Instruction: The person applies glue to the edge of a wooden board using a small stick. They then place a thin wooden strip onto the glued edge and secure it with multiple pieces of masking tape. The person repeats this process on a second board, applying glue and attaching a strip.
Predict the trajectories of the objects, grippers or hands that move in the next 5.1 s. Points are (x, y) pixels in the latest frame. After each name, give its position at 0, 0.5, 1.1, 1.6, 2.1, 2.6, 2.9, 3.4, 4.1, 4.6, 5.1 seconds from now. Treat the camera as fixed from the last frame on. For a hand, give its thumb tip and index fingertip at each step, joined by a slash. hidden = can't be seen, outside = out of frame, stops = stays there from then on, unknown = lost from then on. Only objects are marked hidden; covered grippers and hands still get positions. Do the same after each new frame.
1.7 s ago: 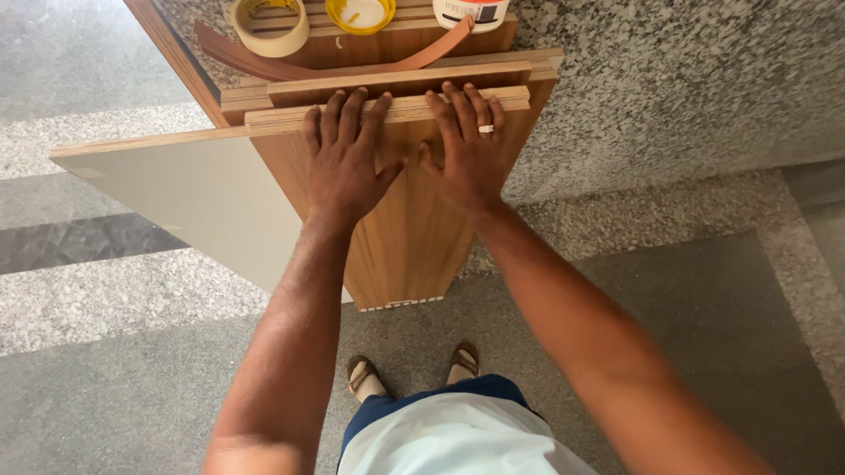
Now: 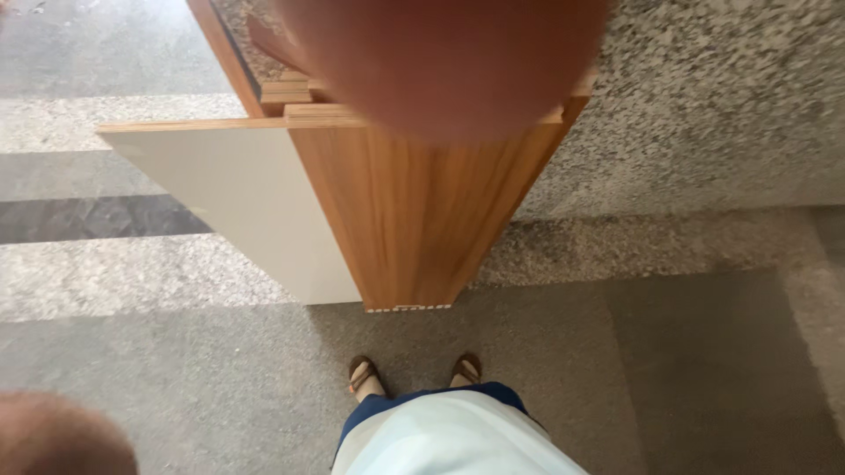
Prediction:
brown wood-grain board: (416, 211) (416, 211) (416, 211) (428, 196) (415, 185) (399, 197) (397, 195) (380, 188) (376, 178) (366, 183) (372, 193)

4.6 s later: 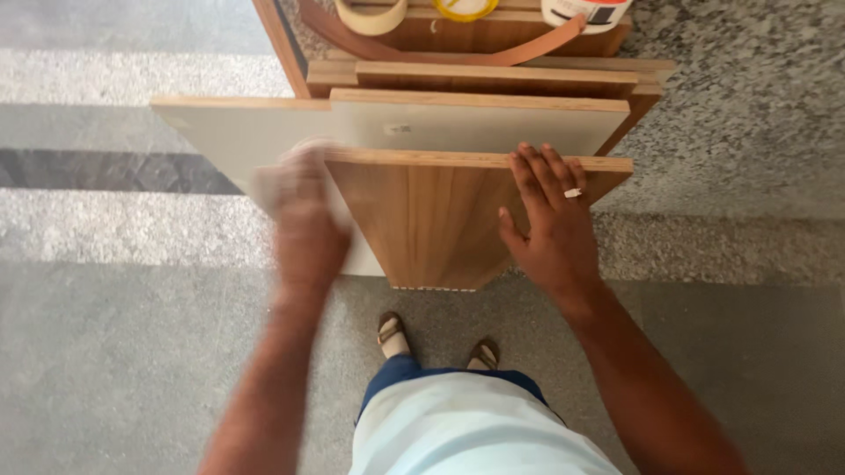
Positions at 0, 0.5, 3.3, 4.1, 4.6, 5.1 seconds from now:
brown wood-grain board: (449, 222) (460, 236) (530, 217) (521, 226) stops
left hand: (377, 200)/(343, 146) (366, 207)/(307, 152) outside outside outside (547, 9)/outside
right hand: (502, 210)/(517, 153) (497, 219)/(525, 161) (616, 110)/(666, 56) (623, 123)/(669, 76) (622, 137)/(672, 89) (620, 166)/(676, 121)

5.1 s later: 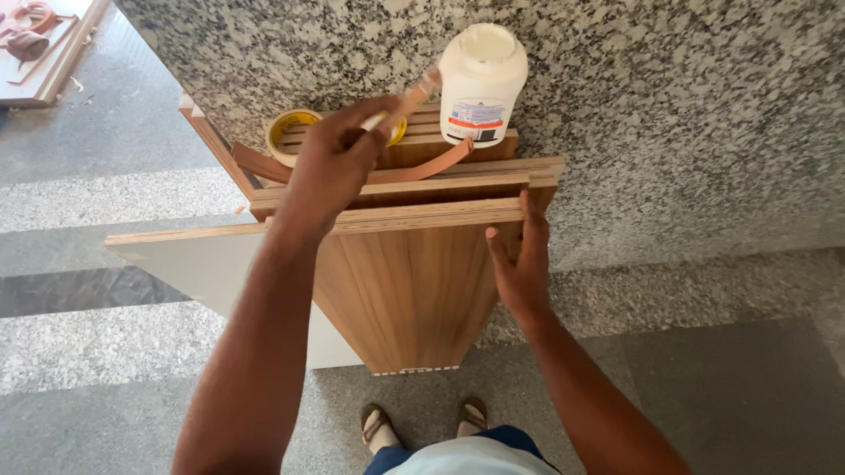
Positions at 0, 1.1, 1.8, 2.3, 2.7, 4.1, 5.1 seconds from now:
brown wood-grain board: (409, 290) (401, 309) (407, 311) (417, 322) (414, 318) (388, 350) (391, 349)
small flat glue stick: (403, 103) (278, 295) (315, 322) (363, 340) (337, 333) (235, 393) (298, 355)
left hand: (383, 134)/(392, 103) (289, 338)/(278, 318) (332, 366)/(310, 341) (361, 396)/(350, 361) (342, 389)/(322, 355) (246, 442)/(226, 410) (314, 399)/(292, 382)
right hand: (489, 230)/(526, 191) (498, 270)/(514, 244) (508, 284)/(524, 258) (510, 289)/(527, 262) (508, 281)/(519, 262) (473, 301)/(511, 280) (481, 307)/(514, 293)

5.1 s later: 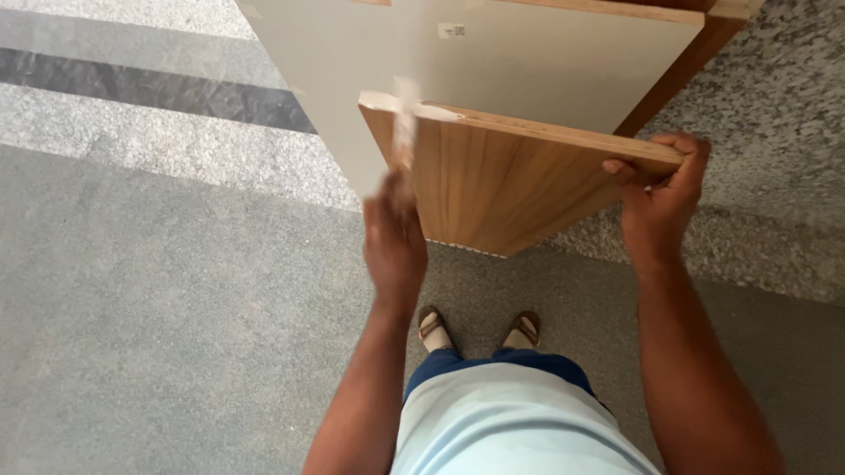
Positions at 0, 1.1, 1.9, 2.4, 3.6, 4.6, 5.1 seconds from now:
brown wood-grain board: (488, 182) (491, 181) (492, 177) (486, 170) (484, 167) (466, 166) (455, 169)
small flat glue stick: (403, 152) (438, 121) (464, 129) (424, 142) (482, 126) (526, 132) (472, 157)
left hand: (407, 200)/(392, 176) (421, 167)/(412, 140) (450, 175)/(441, 151) (419, 191)/(408, 162) (474, 171)/(463, 144) (511, 192)/(503, 158) (481, 212)/(470, 179)
right hand: (605, 159)/(655, 149) (602, 162)/(651, 147) (594, 159)/(638, 135) (587, 157)/(630, 128) (575, 158)/(615, 127) (556, 165)/(576, 147) (544, 166)/(562, 149)

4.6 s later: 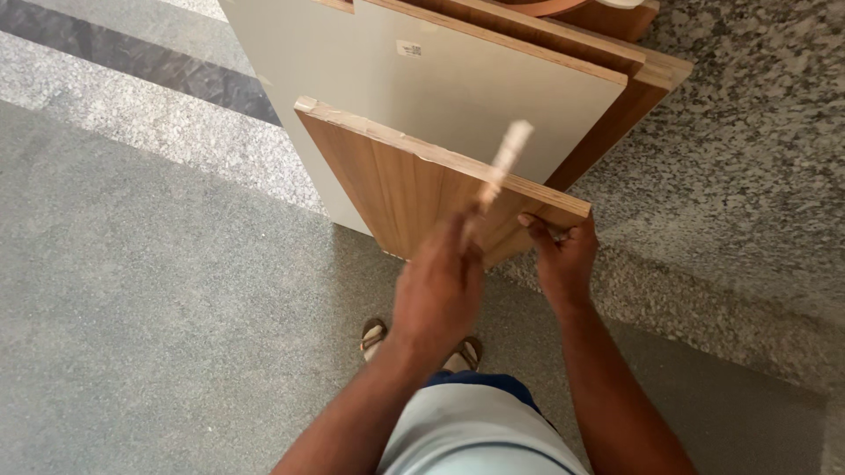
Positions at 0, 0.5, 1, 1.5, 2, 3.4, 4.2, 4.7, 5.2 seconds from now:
brown wood-grain board: (429, 205) (417, 206) (414, 203) (418, 210) (421, 206) (424, 212) (418, 213) stops
small flat glue stick: (494, 185) (431, 202) (497, 232) (552, 222) (502, 229) (436, 213) (336, 158) (414, 223) (417, 224)
left hand: (469, 249)/(465, 209) (433, 266)/(426, 225) (474, 279)/(477, 242) (523, 278)/(519, 233) (499, 294)/(493, 253) (423, 260)/(423, 220) (329, 211)/(325, 169) (396, 272)/(396, 235) (381, 272)/(383, 232)
right hand: (525, 219)/(548, 203) (512, 218)/(533, 203) (500, 215)/(518, 198) (507, 220)/(525, 207) (506, 219)/(517, 206) (499, 226)/(515, 210) (504, 229)/(515, 219) stops

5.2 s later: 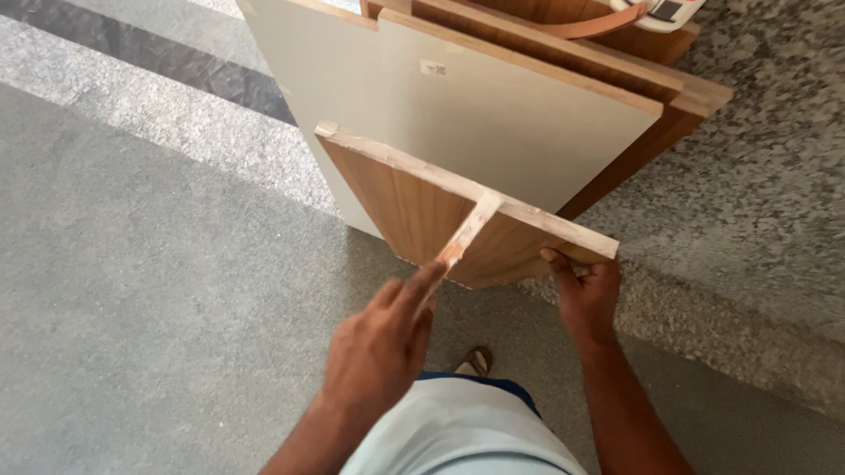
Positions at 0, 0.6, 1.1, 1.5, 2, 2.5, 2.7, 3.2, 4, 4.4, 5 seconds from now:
small flat glue stick: (456, 247) (355, 202) (267, 163) (291, 155) (405, 173) (321, 175) (392, 188) (444, 236) (526, 269) (598, 285) (596, 277)
left hand: (416, 297)/(420, 255) (336, 259)/(333, 224) (262, 218)/(264, 182) (260, 195)/(264, 160) (372, 220)/(374, 185) (331, 238)/(326, 203) (387, 247)/(382, 206) (417, 285)/(415, 237) (479, 325)/(486, 278) (542, 348)/(551, 303) (530, 323)/(530, 291)

